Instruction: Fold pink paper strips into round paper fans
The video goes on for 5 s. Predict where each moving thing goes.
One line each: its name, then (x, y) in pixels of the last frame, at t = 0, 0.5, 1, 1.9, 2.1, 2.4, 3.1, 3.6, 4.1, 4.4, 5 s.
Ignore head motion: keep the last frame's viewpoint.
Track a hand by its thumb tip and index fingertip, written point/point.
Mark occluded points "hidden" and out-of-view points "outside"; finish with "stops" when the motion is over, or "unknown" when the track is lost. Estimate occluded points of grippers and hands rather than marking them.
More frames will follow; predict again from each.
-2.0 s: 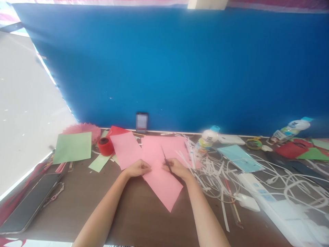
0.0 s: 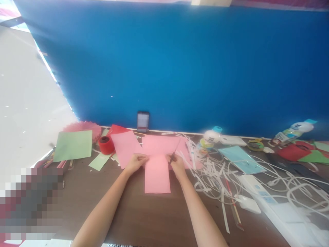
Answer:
black-handled scissors: (174, 154) (171, 156) (175, 155) (165, 158) stops
pink paper sheet: (157, 174) (154, 166) (155, 157) (144, 140) (145, 140) (147, 141) stops
left hand: (149, 158)/(149, 158) (143, 153)/(144, 152) (141, 150)/(141, 151) (134, 147)/(134, 153) (135, 147)/(135, 153) stops
right hand: (166, 157)/(165, 156) (163, 160)/(163, 160) (166, 158)/(167, 159) (163, 158)/(161, 169) stops

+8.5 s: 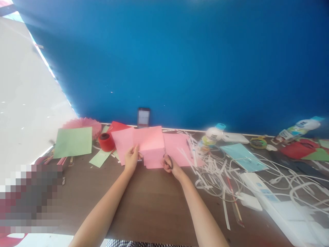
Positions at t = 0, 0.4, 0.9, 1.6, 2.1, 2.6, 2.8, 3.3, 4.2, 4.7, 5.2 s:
pink paper sheet: (149, 139) (149, 138) (149, 138) (150, 140) (151, 140) (152, 141) (152, 142) (153, 142) stops

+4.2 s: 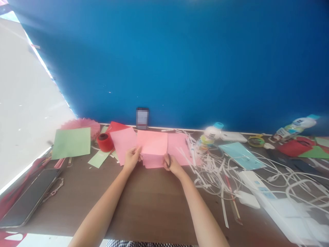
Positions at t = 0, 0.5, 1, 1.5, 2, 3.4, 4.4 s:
right hand: (165, 153)/(164, 163) (166, 152)/(163, 162) (167, 152)/(163, 162) (169, 150)/(169, 158) unknown

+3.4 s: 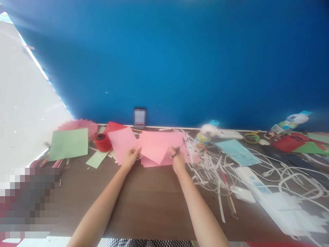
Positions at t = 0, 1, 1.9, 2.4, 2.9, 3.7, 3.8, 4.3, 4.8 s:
black-handled scissors: hidden (168, 152) (167, 150) (167, 150) (167, 149) (169, 149) (172, 148) (177, 150) (177, 150)

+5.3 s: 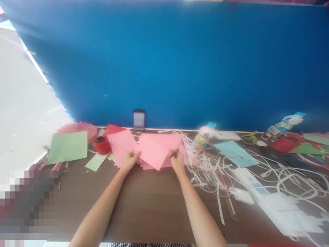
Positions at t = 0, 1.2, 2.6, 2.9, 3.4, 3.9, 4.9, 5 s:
black-handled scissors: (176, 151) (190, 154) (181, 149) (179, 150) (169, 149) (176, 149) (179, 152) (179, 152)
pink paper sheet: (153, 151) (132, 139) (124, 145) stops
left hand: (141, 152)/(140, 155) (126, 146)/(125, 151) (136, 154)/(136, 152) (137, 158)/(138, 149) (142, 158)/(143, 153) (142, 158)/(144, 155) (138, 151)/(139, 151) (138, 151)/(139, 151)
right hand: (170, 150)/(170, 153) (185, 150)/(183, 152) (176, 151)/(177, 153) (174, 152)/(175, 153) (170, 154)/(169, 154) (170, 153)/(173, 150) (171, 149)/(175, 145) (171, 149)/(174, 146)

